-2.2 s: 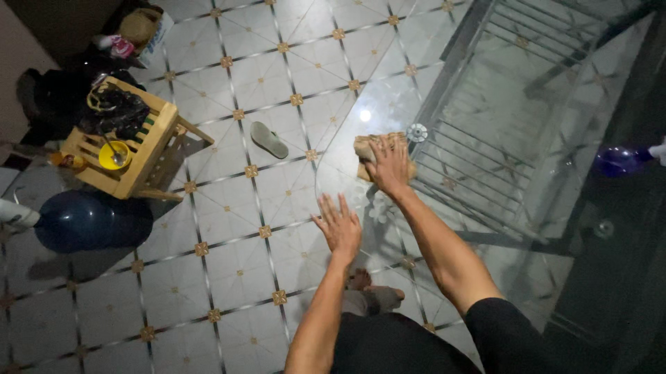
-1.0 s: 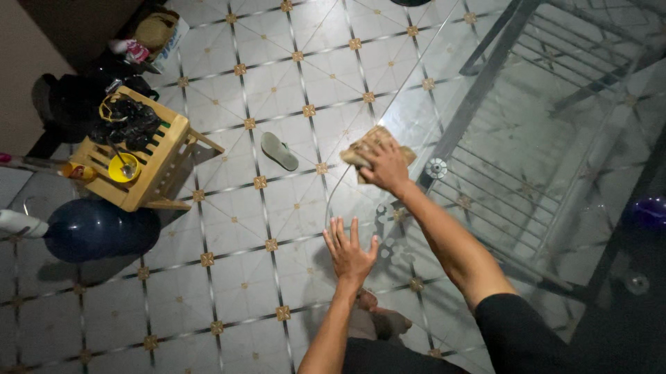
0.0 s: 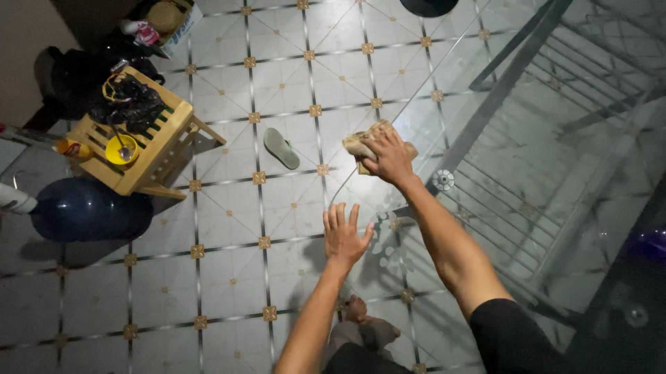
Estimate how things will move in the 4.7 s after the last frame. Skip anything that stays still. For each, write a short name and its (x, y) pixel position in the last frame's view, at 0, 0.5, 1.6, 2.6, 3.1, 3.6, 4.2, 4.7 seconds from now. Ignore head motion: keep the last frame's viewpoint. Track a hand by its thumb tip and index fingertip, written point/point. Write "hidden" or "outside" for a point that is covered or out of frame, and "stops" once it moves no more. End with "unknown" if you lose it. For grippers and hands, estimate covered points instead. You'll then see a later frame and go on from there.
tan cleaning cloth: (379, 148) (387, 145) (385, 184) (396, 223) (439, 209) (408, 252) (446, 193) (444, 232)
left hand: (372, 225)/(356, 204) (371, 224)/(352, 203) (363, 216)/(353, 198) (350, 214)/(349, 198) (363, 247)/(362, 222) (368, 245)/(359, 219) (379, 252)/(363, 219) (383, 235)/(364, 212)
right hand: (365, 160)/(364, 141) (372, 158)/(375, 138) (368, 201)/(369, 179) (379, 242)/(381, 219) (417, 204)/(437, 187) (387, 260)/(396, 238) (423, 194)/(439, 180) (429, 249)/(434, 227)

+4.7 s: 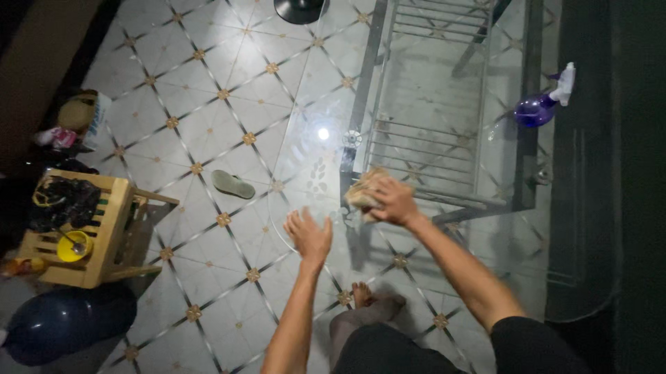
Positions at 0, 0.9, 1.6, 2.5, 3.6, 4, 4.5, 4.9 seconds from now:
tan cleaning cloth: (375, 191) (390, 173) (393, 143) (405, 146) (451, 163) (412, 171) (447, 190) (430, 178)
left hand: (328, 218)/(303, 207) (373, 199)/(358, 180) (374, 202)/(360, 182) (372, 201)/(360, 183) (366, 194)/(360, 175) stops
right hand: (370, 212)/(365, 191) (378, 192)/(376, 172) (372, 152)/(380, 135) (384, 153)/(393, 134) (425, 163)/(445, 147) (390, 183)/(398, 163) (424, 194)/(440, 178) (407, 183)/(420, 168)

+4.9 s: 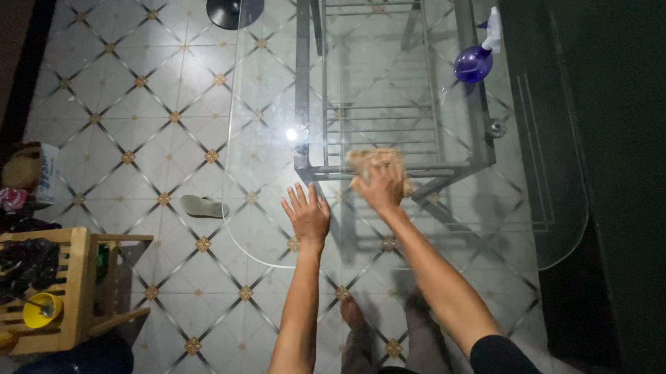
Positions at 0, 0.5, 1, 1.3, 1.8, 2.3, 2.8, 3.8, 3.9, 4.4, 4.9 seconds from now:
tan cleaning cloth: (378, 170) (386, 195) (384, 169) (368, 196) (416, 176) (368, 208) (404, 177) (391, 177) (385, 171) (350, 194) (375, 142)
left hand: (320, 199)/(309, 184) (319, 198)/(309, 183) (320, 200)/(310, 184) (320, 200)/(309, 183) (336, 223)/(320, 210) stops
right hand: (356, 181)/(366, 163) (372, 214)/(376, 191) (358, 181)/(373, 161) (356, 219)/(352, 195) (391, 180)/(408, 161) (357, 232)/(352, 211) (385, 189)/(393, 167) (371, 188)/(380, 164) (361, 179)/(374, 155) (338, 216)/(335, 192) (355, 148)/(367, 126)

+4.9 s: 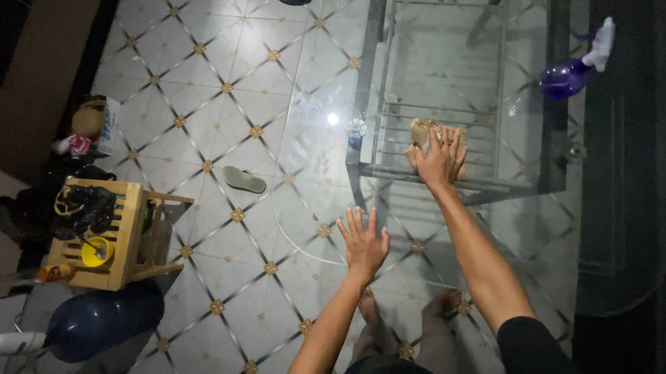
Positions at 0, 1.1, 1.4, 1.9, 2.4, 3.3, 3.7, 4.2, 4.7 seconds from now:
tan cleaning cloth: (437, 146) (397, 128) (422, 159) (401, 204) (438, 189) (421, 149) (352, 147) (336, 190) (352, 140)
left hand: (384, 230)/(372, 208) (380, 233)/(368, 213) (381, 233)/(368, 212) (379, 234)/(373, 214) (379, 233)/(373, 213) (309, 218)/(297, 197) (307, 200)/(299, 180) (299, 191)/(297, 172) (299, 191)/(298, 174)
right hand: (415, 150)/(432, 129) (378, 146)/(387, 121) (398, 168)/(416, 150) (390, 225)/(389, 203) (421, 198)/(431, 176) (396, 149)/(419, 132) (333, 152)/(346, 134) (320, 198)/(328, 179) (335, 142)/(348, 124)

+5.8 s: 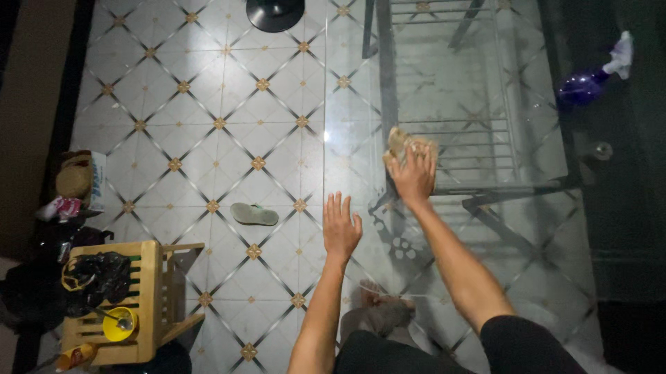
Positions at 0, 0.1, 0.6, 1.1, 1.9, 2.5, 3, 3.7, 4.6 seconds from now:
tan cleaning cloth: (411, 154) (404, 165) (357, 176) (335, 148) (352, 104) (324, 139) (373, 107) (329, 116) (349, 122)
left hand: (354, 213)/(347, 196) (353, 213)/(345, 195) (335, 197)/(325, 191) (343, 198)/(325, 189) (342, 195)/(324, 187) (343, 196)/(324, 187) (343, 196)/(322, 187) (345, 195)/(322, 185) (342, 196)/(323, 191)
right hand: (390, 159)/(408, 142) (380, 175)/(399, 158) (351, 196)/(346, 175) (337, 166)/(327, 147) (334, 116)/(345, 94) (324, 159)/(317, 137) (359, 119)/(367, 97) (320, 136)/(317, 115) (342, 137)/(342, 118)

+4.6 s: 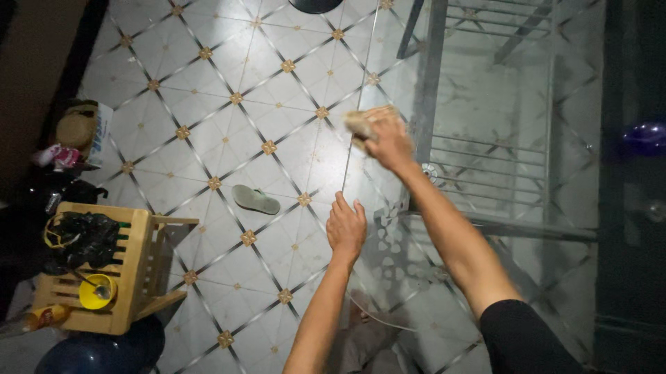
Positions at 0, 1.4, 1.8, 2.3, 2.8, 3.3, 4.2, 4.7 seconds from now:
tan cleaning cloth: (377, 128) (413, 155) (402, 155) (432, 104) (389, 118) (426, 120) (401, 165) (370, 216)
left hand: (357, 201)/(337, 192) (357, 196)/(338, 188) (363, 161)/(345, 148) (370, 158)/(346, 142) (371, 160)/(345, 143) (362, 158)/(344, 143) (338, 176)/(340, 167) (326, 193)/(333, 186)
right hand: (366, 142)/(370, 122) (395, 162)/(409, 144) (389, 169)/(400, 146) (413, 102)/(434, 87) (376, 131)/(380, 109) (404, 126)/(422, 107) (381, 173)/(393, 152) (354, 236)/(355, 216)

